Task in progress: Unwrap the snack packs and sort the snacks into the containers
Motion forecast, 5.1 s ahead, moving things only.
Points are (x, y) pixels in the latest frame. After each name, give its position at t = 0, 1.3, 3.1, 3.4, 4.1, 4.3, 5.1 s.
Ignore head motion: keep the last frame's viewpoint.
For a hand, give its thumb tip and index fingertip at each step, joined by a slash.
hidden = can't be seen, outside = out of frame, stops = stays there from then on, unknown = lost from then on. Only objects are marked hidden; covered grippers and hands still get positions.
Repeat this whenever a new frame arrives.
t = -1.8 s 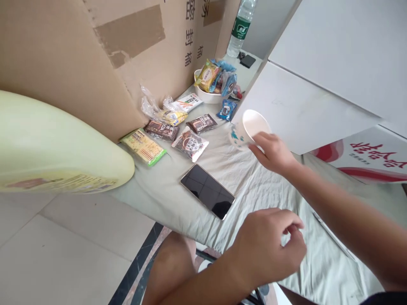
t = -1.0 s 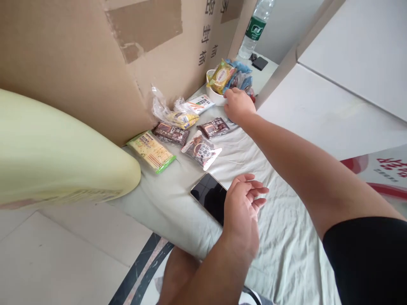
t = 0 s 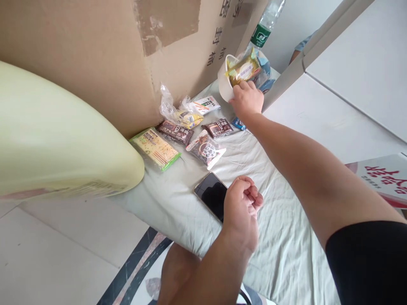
white square container: (231, 80) outside (378, 227) stops
blue and yellow snack packets: hidden hidden (323, 255) (324, 255) (322, 251) (332, 241) (316, 236)
clear plastic wrap: hidden hidden (319, 251) (318, 250) (318, 245) (333, 233) (334, 240)
yellow wrapped cake pack: (245, 69) (225, 124) stops
left hand: (251, 184)/(248, 188) (266, 181)/(268, 186) unknown
right hand: (228, 98)/(231, 99) outside (328, 267)/(335, 244) (325, 265)/(332, 242) (325, 261)/(336, 240) (335, 254)/(348, 236) (353, 269)/(341, 246)

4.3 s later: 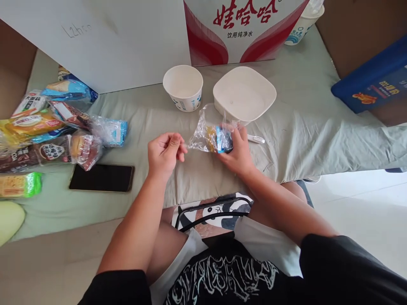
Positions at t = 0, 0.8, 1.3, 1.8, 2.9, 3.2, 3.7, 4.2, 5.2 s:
blue and yellow snack packets: (219, 138) (196, 147) (200, 141) (202, 141) (189, 134) (176, 128) (196, 145) (203, 147) (204, 155)
clear plastic wrap: (209, 134) (203, 141) (207, 140) (206, 140) (195, 133) (180, 125) (199, 142) (182, 149) (186, 161)
white craft knife: (253, 138) (253, 138) (253, 138) (253, 138) (211, 143) (209, 146) (226, 138) (226, 149) (226, 149)
left hand: (182, 133)/(182, 146) (191, 135)/(191, 130) (209, 159)/(209, 141) (207, 148)/(204, 144) (195, 145)/(184, 127) (185, 135)/(165, 121) (201, 151)/(189, 129) (170, 150)/(166, 129) (177, 141)/(176, 146)
right hand: (215, 149)/(217, 127) (208, 155)/(206, 142) (209, 150)/(212, 150) (213, 148)/(208, 147) (216, 152)/(213, 148) (216, 151)/(211, 148) (230, 146)/(223, 134) (252, 142)/(245, 133) (217, 159)/(208, 146)

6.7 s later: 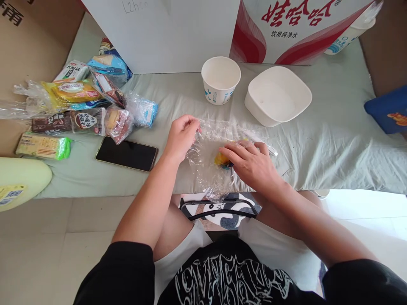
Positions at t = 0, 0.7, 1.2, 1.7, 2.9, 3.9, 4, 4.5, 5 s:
blue and yellow snack packets: (226, 158) (246, 123) (261, 97) stops
clear plastic wrap: (209, 156) (193, 106) (196, 107) (195, 107) (224, 139) (224, 161) (224, 157) (212, 146) (235, 149)
left hand: (197, 124)/(197, 128) (199, 127)/(202, 133) (199, 127)/(202, 133) (200, 129)/(201, 134) (193, 129)/(187, 126) (198, 152)/(202, 153) (198, 148)/(202, 148) (186, 125)/(189, 124) (224, 167)/(225, 160)

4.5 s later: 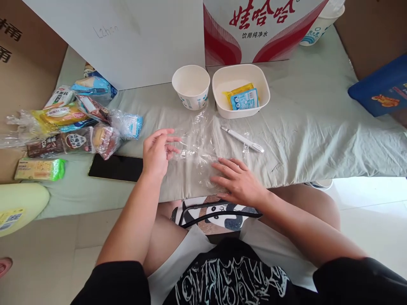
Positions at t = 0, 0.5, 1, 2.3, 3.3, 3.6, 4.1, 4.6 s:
clear plastic wrap: (200, 151) (220, 152) (209, 150) (209, 152) (214, 169) (209, 163) (215, 155) (212, 160)
left hand: (170, 134)/(173, 133) (209, 171)/(211, 164) (197, 170)/(197, 151) (181, 150)/(178, 150) (191, 167)/(187, 163) (175, 141)/(173, 147) (217, 157)/(219, 150) unknown
right hand: (215, 194)/(210, 182) (231, 169)/(230, 172) (238, 146)/(238, 154) (238, 148)/(238, 128) (220, 156)/(220, 157) (220, 152)/(224, 154) (225, 148)/(227, 150) (223, 150)/(224, 152)

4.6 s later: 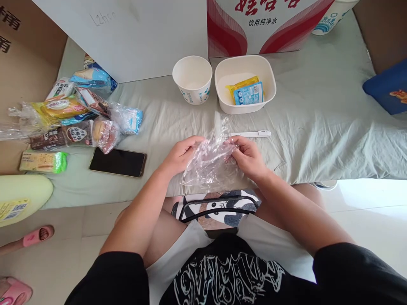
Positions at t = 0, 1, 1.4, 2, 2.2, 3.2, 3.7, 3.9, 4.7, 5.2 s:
clear plastic wrap: (212, 158) (210, 137) (212, 136) (217, 158) (213, 153) (215, 153) (215, 155) (215, 159) (220, 153) (223, 135)
right hand: (223, 147)/(224, 149) (230, 149)/(230, 132) (236, 138)/(243, 127) (244, 145)/(230, 125) (224, 150)/(227, 143) (223, 147)/(226, 150) (230, 147)/(228, 147) (242, 140)/(232, 154) (220, 154)/(226, 153) (220, 134)/(231, 135)

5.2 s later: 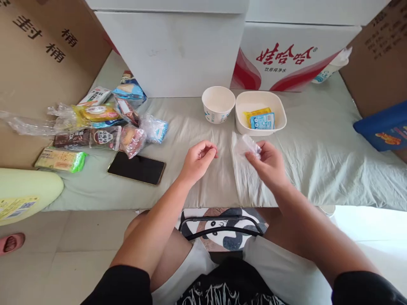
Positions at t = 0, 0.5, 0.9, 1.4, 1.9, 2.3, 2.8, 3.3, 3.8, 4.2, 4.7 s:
white craft knife: (260, 153) (260, 153) (260, 153) (257, 154) (253, 154) (257, 146) (240, 159) (260, 147) stops
blue snack pack in clear wrap: (155, 130) (155, 130) (155, 130) (203, 120) (211, 152) (216, 153) (221, 152) (219, 152) (227, 160) (229, 160) (236, 168)
left hand: (218, 150)/(217, 153) (205, 153)/(205, 157) (200, 159)/(199, 164) (204, 154)/(202, 152) (211, 150)/(202, 133) (215, 163)/(213, 139) (222, 162)/(211, 132) (216, 154)/(212, 145) (203, 150)/(203, 148) (209, 157)/(209, 142) (211, 159)/(213, 160)
right hand: (243, 150)/(252, 152) (202, 103)/(215, 103) (164, 122)/(161, 107) (193, 131)/(200, 121) (257, 158)/(255, 150) (262, 155)/(257, 152) (250, 162)/(241, 160) (260, 155)/(258, 147) (257, 160)/(251, 160) (257, 163)/(255, 152) (268, 178)/(263, 180)

